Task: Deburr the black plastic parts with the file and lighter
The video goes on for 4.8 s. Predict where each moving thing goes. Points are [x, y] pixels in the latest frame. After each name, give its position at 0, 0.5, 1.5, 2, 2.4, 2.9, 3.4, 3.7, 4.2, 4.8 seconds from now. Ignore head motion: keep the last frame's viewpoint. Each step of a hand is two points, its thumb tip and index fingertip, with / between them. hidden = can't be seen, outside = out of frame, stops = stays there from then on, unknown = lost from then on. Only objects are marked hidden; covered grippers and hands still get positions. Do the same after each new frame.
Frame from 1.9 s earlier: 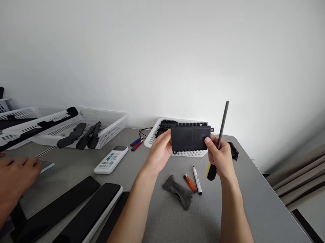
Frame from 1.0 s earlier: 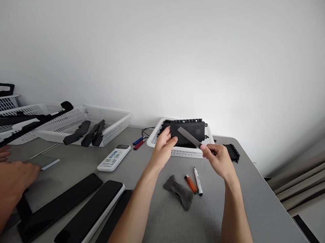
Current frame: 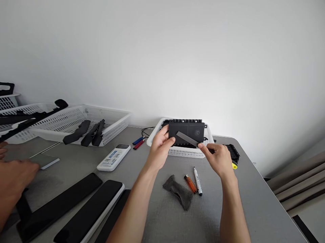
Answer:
black rectangular plastic cover: [186, 134] [182, 134] [184, 138] [186, 141] [185, 140] [185, 143] [185, 144] [185, 143] [181, 140] [186, 143]
metal file with black and yellow handle: [206, 149] [213, 148] [220, 144] [210, 146] [211, 153] [213, 154] [216, 156] [212, 155] [223, 150] [209, 146]
left hand: [179, 137]/[179, 122] [177, 133]/[177, 123] [179, 133]/[181, 128] [187, 139]/[179, 132] [182, 141]/[176, 135] [179, 143]/[177, 140] [178, 143]/[177, 140] [174, 144]/[177, 140] [180, 140]/[172, 136] [185, 143]/[180, 140]
right hand: [199, 145]/[214, 159] [206, 144]/[220, 158] [208, 141]/[214, 150] [199, 144]/[204, 148] [206, 147]/[220, 162] [203, 148]/[221, 162] [204, 148]/[223, 161] [202, 149]/[219, 162] [218, 143]/[224, 157] [198, 147]/[202, 150]

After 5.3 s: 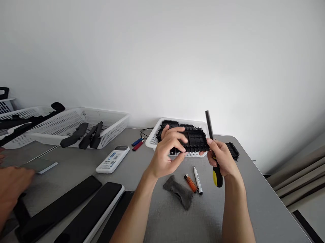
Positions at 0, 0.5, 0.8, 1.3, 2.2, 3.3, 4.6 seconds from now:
black rectangular plastic cover: [189, 140] [186, 141] [184, 144] [183, 150] [184, 150] [180, 147] [183, 142]
metal file with black and yellow handle: [213, 150] [214, 147] [216, 143] [210, 156] [214, 157] [219, 154] [219, 150]
left hand: [188, 152]/[183, 153] [184, 139]/[178, 135] [177, 142]/[174, 142] [174, 148]/[174, 147] [174, 149]/[174, 149] [174, 146]/[172, 146] [180, 141]/[178, 139]
right hand: [207, 139]/[203, 145] [199, 146]/[200, 143] [212, 140]/[209, 152] [202, 152]/[213, 164] [203, 155]/[212, 164] [210, 151]/[218, 163] [210, 141]/[210, 148]

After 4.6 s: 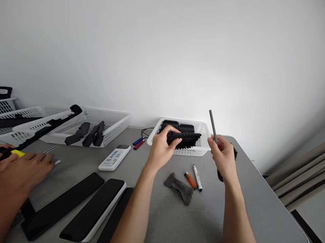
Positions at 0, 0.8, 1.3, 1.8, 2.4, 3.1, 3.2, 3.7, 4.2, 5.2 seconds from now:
black rectangular plastic cover: [184, 140] [169, 151] [172, 162] [175, 169] [172, 173] [175, 176] [175, 176] stops
metal file with black and yellow handle: [217, 145] [219, 178] [224, 189] [227, 193] stops
grey cloth: [179, 188] [179, 188] [179, 188] [186, 192] [194, 175] [189, 189] [190, 185] [193, 180] [194, 175] [192, 173]
left hand: [181, 138]/[179, 137] [167, 150]/[162, 148] [168, 162]/[163, 158] [171, 165]/[164, 163] [173, 167]/[165, 161] [176, 168]/[170, 165] [176, 168]/[170, 165] [178, 167]/[173, 164] unknown
right hand: [209, 138]/[209, 146] [214, 174]/[212, 171] [217, 178]/[214, 177] [186, 185]/[186, 177] [194, 171]/[189, 166] [185, 176]/[182, 167] [188, 173]/[185, 166] [189, 171]/[187, 163] [190, 171]/[188, 164] [192, 170]/[188, 162]

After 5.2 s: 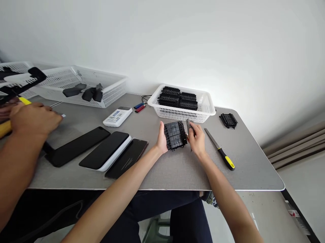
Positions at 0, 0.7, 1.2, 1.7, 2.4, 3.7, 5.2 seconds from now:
black rectangular plastic cover: [175, 135] [172, 135] [176, 139] [176, 138] [179, 140] [179, 142] [172, 135]
grey cloth: [189, 130] [185, 148] [189, 135] [198, 138] [194, 139] [188, 136] [176, 148]
left hand: [161, 121]/[181, 124] [159, 120]/[178, 124] [162, 121]/[183, 126] [162, 121]/[184, 127] [164, 122]/[188, 127] [168, 124]/[189, 129] [156, 120]/[179, 126]
right hand: [190, 130]/[186, 123] [190, 155]/[182, 143] [188, 141]/[181, 130] [200, 138]/[193, 129] [196, 143]/[189, 133] [191, 142]/[184, 130] [179, 155]/[173, 145]

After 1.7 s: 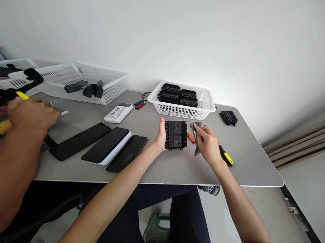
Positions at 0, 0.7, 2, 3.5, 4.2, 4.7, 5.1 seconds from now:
black rectangular plastic cover: [176, 134] [178, 136] [178, 138] [171, 131] [176, 134] [174, 133] [179, 140]
grey cloth: [197, 134] [193, 135] [186, 132] [175, 143] [177, 128] [174, 151] [188, 137]
left hand: [162, 117]/[183, 123] [163, 119]/[187, 124] [168, 120]/[188, 126] [156, 117]/[178, 123] [164, 119]/[182, 124] [159, 118]/[182, 125] [169, 121]/[187, 124]
right hand: [199, 134]/[193, 125] [195, 139]/[188, 129] [191, 138]/[183, 126] [179, 151]/[172, 141] [179, 136]/[173, 127] [177, 156]/[171, 153] [192, 139]/[184, 129]

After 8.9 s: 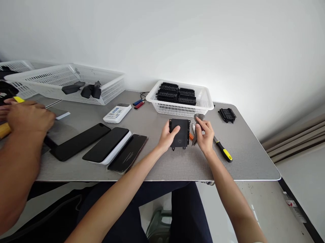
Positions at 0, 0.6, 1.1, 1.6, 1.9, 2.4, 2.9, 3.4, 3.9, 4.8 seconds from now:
black rectangular plastic cover: [179, 133] [178, 133] [179, 133] [182, 138] [179, 133] [182, 137] [180, 133] [172, 123] [183, 125] [187, 135]
grey cloth: [198, 124] [184, 130] [190, 130] [182, 126] [174, 143] [191, 125] [175, 140] [192, 135] [196, 135] [201, 126]
left hand: [180, 126]/[178, 122] [173, 123]/[176, 125] [170, 122]/[170, 119] [173, 127]/[182, 126] [161, 121]/[175, 121] [168, 125]/[181, 125] [163, 122]/[178, 122] [166, 121]/[164, 121] [177, 126]/[175, 123] [185, 136]/[189, 130]
right hand: [197, 125]/[194, 117] [188, 136]/[177, 133] [191, 132]/[188, 123] [186, 131]/[180, 125] [179, 146]/[170, 146] [192, 129]/[187, 122] [182, 140]/[171, 141] [191, 129]/[188, 128] [200, 126]/[200, 125] [202, 125]/[201, 119]

